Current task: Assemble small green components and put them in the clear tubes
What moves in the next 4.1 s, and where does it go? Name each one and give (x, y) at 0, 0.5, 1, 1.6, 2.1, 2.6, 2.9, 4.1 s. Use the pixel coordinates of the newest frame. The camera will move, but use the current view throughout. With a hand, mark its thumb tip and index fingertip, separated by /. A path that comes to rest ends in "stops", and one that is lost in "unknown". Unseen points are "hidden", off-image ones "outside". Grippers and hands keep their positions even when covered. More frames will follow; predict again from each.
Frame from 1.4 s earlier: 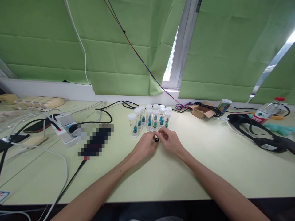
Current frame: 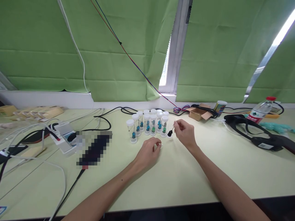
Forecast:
small dark component with metal stem: (170, 133) (171, 134) (172, 135) (163, 143) (161, 141) (167, 131) (166, 132) (160, 135)
left hand: (160, 144)/(162, 146) (161, 145)/(163, 148) (160, 144)/(163, 147) (160, 144)/(160, 133) (156, 143)/(158, 134) (151, 144)/(154, 135) (152, 146)/(156, 137) (153, 145)/(157, 137)
right hand: (175, 122)/(175, 128) (173, 123)/(172, 119) (173, 124)/(172, 126) (165, 134)/(163, 136) (166, 131)/(165, 130) (177, 123)/(176, 125) (177, 121)/(177, 125) (171, 123)/(171, 125)

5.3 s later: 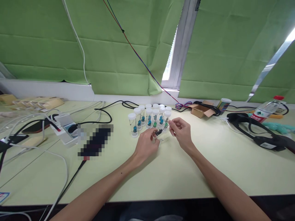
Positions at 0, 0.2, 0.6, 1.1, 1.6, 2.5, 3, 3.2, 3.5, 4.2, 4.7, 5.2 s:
small dark component with metal stem: (159, 132) (159, 132) (159, 133) (158, 133) (157, 134) (155, 134) (152, 135) (152, 135) (152, 136) (152, 138) (152, 137) (146, 133)
clear plastic tube: (157, 134) (157, 134) (158, 134) (158, 133) (158, 133) (157, 132) (156, 133) (156, 133) (157, 133) (157, 136) (157, 137) (148, 129)
left hand: (155, 140)/(159, 132) (155, 140)/(159, 132) (155, 140)/(159, 133) (155, 140)/(159, 133) (155, 139)/(159, 133) (154, 139)/(158, 134) (153, 139)/(157, 132) (153, 139)/(157, 132) (154, 140)/(159, 134) (154, 141)/(159, 136) (153, 142)/(158, 137) (151, 134)/(152, 130)
right hand: (169, 121)/(171, 125) (169, 121)/(171, 125) (169, 121)/(171, 126) (168, 122)/(170, 126) (169, 122)/(170, 127) (169, 121)/(171, 130) (165, 124)/(168, 132) (165, 124)/(168, 132) (167, 127)/(168, 134) (165, 133)/(168, 137) (164, 135)/(168, 138) (161, 132)/(162, 137)

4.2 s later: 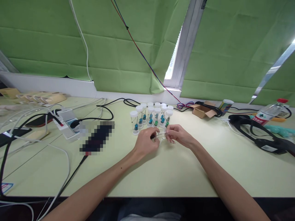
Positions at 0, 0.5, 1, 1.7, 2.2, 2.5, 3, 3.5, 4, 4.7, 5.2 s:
small dark component with metal stem: (153, 136) (153, 136) (147, 131) (149, 132) (149, 132) (150, 133) (151, 134) (150, 134) (151, 134) (154, 136) (154, 136)
clear plastic tube: (158, 134) (157, 135) (150, 128) (151, 130) (151, 129) (152, 130) (154, 130) (154, 130) (155, 130) (158, 133) (158, 133)
white round tube cap: hidden hidden hidden (150, 145) (154, 143) (156, 142) (158, 148) stops
thin metal hex key: (161, 141) (161, 141) (161, 141) (159, 142) (159, 140) (160, 138) (161, 136) (164, 125) (163, 124) (164, 128) (163, 129)
left hand: (155, 140)/(160, 134) (154, 140)/(159, 135) (152, 132)/(153, 129) (157, 135)/(157, 131) (154, 132)/(154, 129) (156, 135)/(156, 131) (155, 136)/(156, 132) (154, 136)/(155, 133) (154, 136)/(155, 133) (158, 140)/(160, 137) unknown
right hand: (166, 131)/(169, 136) (165, 133)/(169, 137) (162, 131)/(163, 136) (164, 140)/(162, 141) (164, 138)/(164, 141) (165, 137)/(165, 140) (166, 136)/(165, 138) (167, 126)/(166, 128) (168, 125)/(164, 124) (167, 125)/(169, 122) (167, 125)/(169, 122)

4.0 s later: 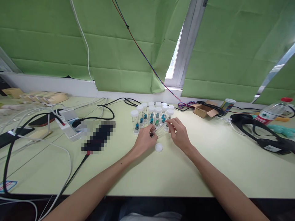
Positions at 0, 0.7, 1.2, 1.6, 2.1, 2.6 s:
left hand: (154, 136)/(156, 132) (158, 139)/(161, 136) unknown
right hand: (169, 124)/(164, 124) (168, 124)/(170, 121) (168, 125)/(170, 121) (170, 123)/(170, 122) (158, 138)/(159, 138) (157, 156)/(158, 145)

